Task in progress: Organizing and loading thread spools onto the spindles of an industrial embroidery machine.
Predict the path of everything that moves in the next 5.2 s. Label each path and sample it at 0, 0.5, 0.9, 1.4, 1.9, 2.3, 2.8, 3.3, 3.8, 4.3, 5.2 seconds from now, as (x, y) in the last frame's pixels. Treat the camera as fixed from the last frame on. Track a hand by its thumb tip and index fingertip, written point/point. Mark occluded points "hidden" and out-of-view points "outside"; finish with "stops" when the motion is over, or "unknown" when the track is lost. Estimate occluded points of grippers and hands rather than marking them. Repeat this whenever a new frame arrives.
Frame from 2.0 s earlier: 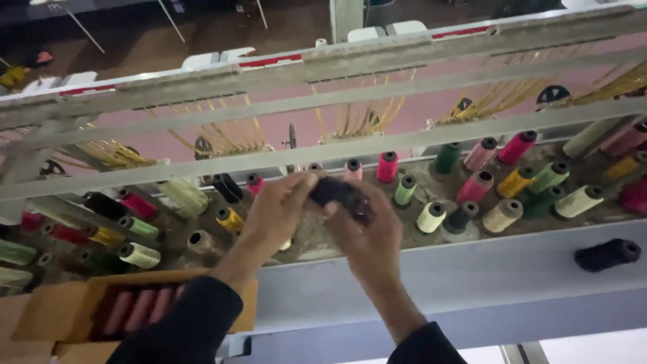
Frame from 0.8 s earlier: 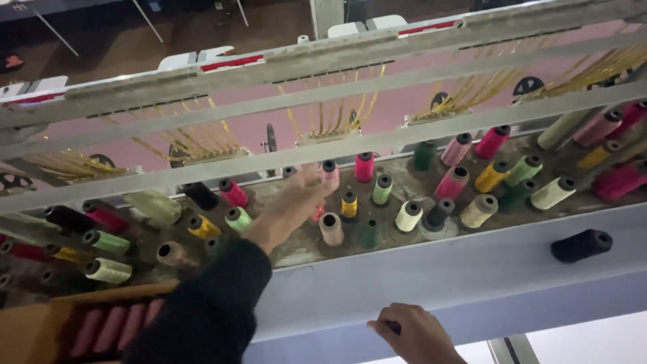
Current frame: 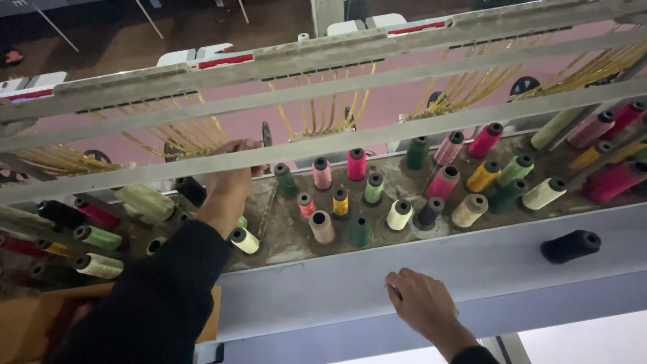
black thread spool: (392, 293) (369, 296) (379, 282) (388, 268) (385, 278) stops
pink thread spool: (144, 313) (144, 313) (144, 313) (144, 313) (145, 306) (148, 325) (103, 346) (0, 284) outside outside outside
left hand: (253, 141)/(263, 147) (357, 255)/(350, 276) (343, 285)/(335, 289) (326, 322)/(319, 289) (157, 302)/(162, 307) (144, 313)/(152, 307) (85, 317)/(96, 323) (93, 310)/(87, 343) (73, 288)/(67, 309) (47, 290)/(75, 290) (45, 304)/(102, 313)
right hand: (391, 287)/(393, 291) (360, 290)/(363, 288) (362, 299)/(356, 299) (379, 275)/(386, 255) (304, 326)/(311, 300) (165, 291)/(192, 279) (128, 354)/(141, 326) (97, 277)/(97, 262) (109, 326)/(132, 329) unknown

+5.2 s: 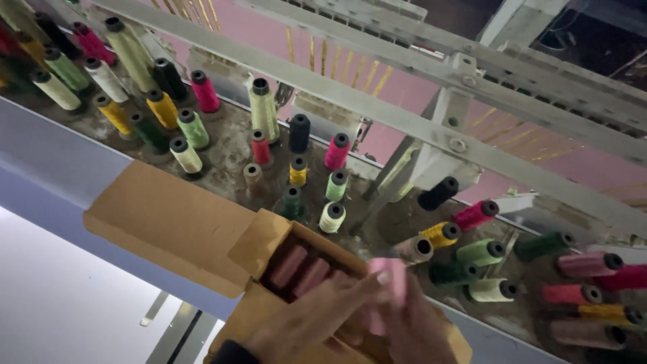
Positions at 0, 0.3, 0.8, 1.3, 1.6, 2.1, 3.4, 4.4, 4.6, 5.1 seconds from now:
black thread spool: (438, 193) (438, 193) (455, 221) (485, 271) (452, 305) (426, 363) (523, 237) (486, 321) outside outside
pink thread spool: (385, 294) (325, 245) (329, 280) (431, 208) (440, 199) stops
left hand: (381, 274)/(382, 298) (335, 257)/(332, 254) (331, 267)/(329, 266) (434, 212)/(442, 204) (447, 191)/(433, 200) (398, 246)/(385, 254) (412, 266)/(414, 259) (365, 208)/(369, 207) (332, 178)/(324, 176) (291, 264)/(284, 273)

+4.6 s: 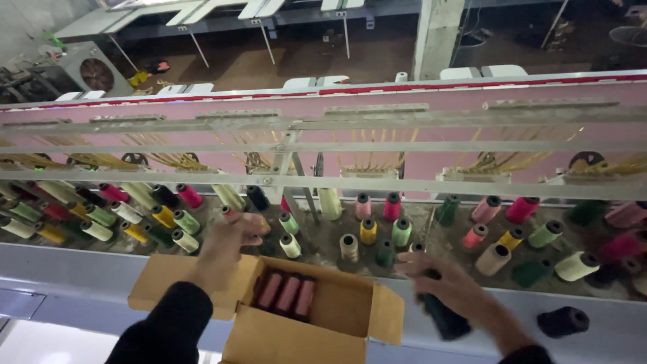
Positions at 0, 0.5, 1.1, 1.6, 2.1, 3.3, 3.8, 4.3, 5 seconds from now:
black thread spool: (443, 308) (471, 300) (489, 314) (467, 313) (519, 330) hidden hidden hidden (442, 306)
left hand: (251, 216)/(253, 218) (260, 283)/(257, 290) (250, 288)/(254, 292) (289, 275)/(282, 276) (354, 212)/(354, 213) (319, 183)/(314, 177) (425, 276)/(425, 273) (375, 277)/(374, 280) outside/(316, 341)
right hand: (411, 278)/(398, 264) (457, 305)/(451, 282) (478, 309)/(475, 314) (448, 303)/(464, 312) (431, 322)/(449, 328) (504, 291)/(521, 298) (419, 304)/(438, 299) (409, 315)/(430, 319) (420, 299)/(438, 285)

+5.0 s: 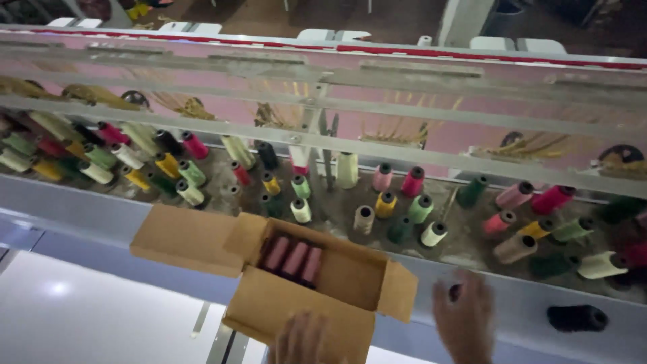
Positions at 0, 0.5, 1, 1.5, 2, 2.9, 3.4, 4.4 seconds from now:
black thread spool: (456, 293) (469, 290) stops
pink thread spool: (312, 265) (312, 265) (324, 255) outside hidden hidden hidden hidden
open cardboard box: (315, 283) (310, 284) outside stops
left hand: (324, 344)/(324, 313) (296, 297)/(295, 288) (333, 270)/(322, 255) outside unknown
right hand: (434, 283)/(455, 272) (373, 286)/(394, 264) (383, 331)/(388, 314) outside/(427, 314) outside unknown

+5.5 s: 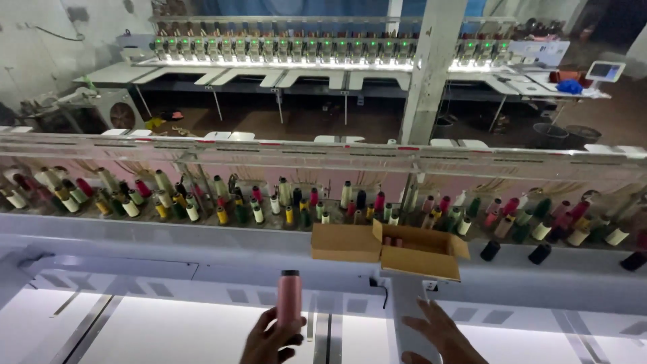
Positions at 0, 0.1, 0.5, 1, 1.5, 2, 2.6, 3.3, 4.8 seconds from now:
pink thread spool: (289, 301) (304, 301) (347, 232) (369, 235) (310, 238) (224, 231) (312, 197) (359, 209) (357, 182)
open cardboard box: (414, 249) (414, 249) (414, 249) (411, 241) (355, 244) (279, 237) (285, 219) stops
left hand: (298, 324)/(291, 314) (317, 317)/(311, 307) (353, 239)/(350, 242) (370, 248)/(368, 244) (312, 250)/(310, 238) (224, 239)/(227, 238) (321, 200)/(326, 202) (342, 217)/(338, 231) (361, 194)/(361, 194)
right hand: (404, 356)/(402, 319) (399, 343)/(397, 311) (389, 276)/(393, 254) (450, 261)/(455, 258) (395, 265)/(399, 253) (308, 248)/(313, 237) (318, 209)/(316, 198) (362, 214)/(355, 222) (360, 208)/(367, 201)

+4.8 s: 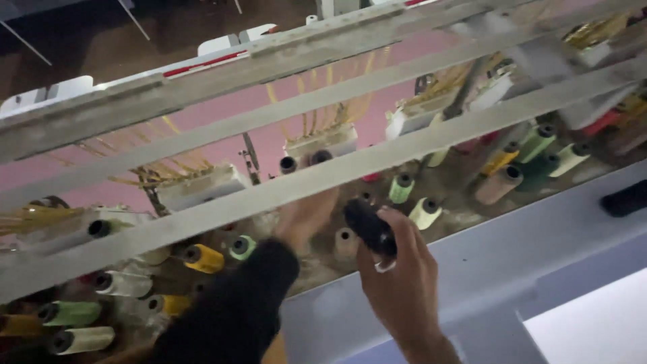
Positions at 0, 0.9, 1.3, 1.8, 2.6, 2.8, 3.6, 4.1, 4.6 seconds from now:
black thread spool: (370, 229) (420, 352) (437, 348) (490, 289) (286, 233) (319, 251) (310, 254) (344, 275) (420, 276)
pink thread spool: (321, 164) (340, 192) stops
left hand: (337, 178)/(335, 175) (308, 259)/(306, 260) (312, 252)/(324, 253) (285, 241)/(304, 253) (300, 244)/(313, 229) (306, 224)/(318, 214) (293, 248)/(306, 230) (318, 256)/(330, 242) (283, 262)/(293, 258)
right hand: (360, 243)/(376, 215) (424, 306)/(394, 321) (430, 328)/(421, 321) (480, 275)/(477, 273) (333, 224)/(324, 197) (348, 281)/(314, 244) (372, 286)/(363, 274) (377, 275)/(379, 250) (441, 253)/(424, 258)

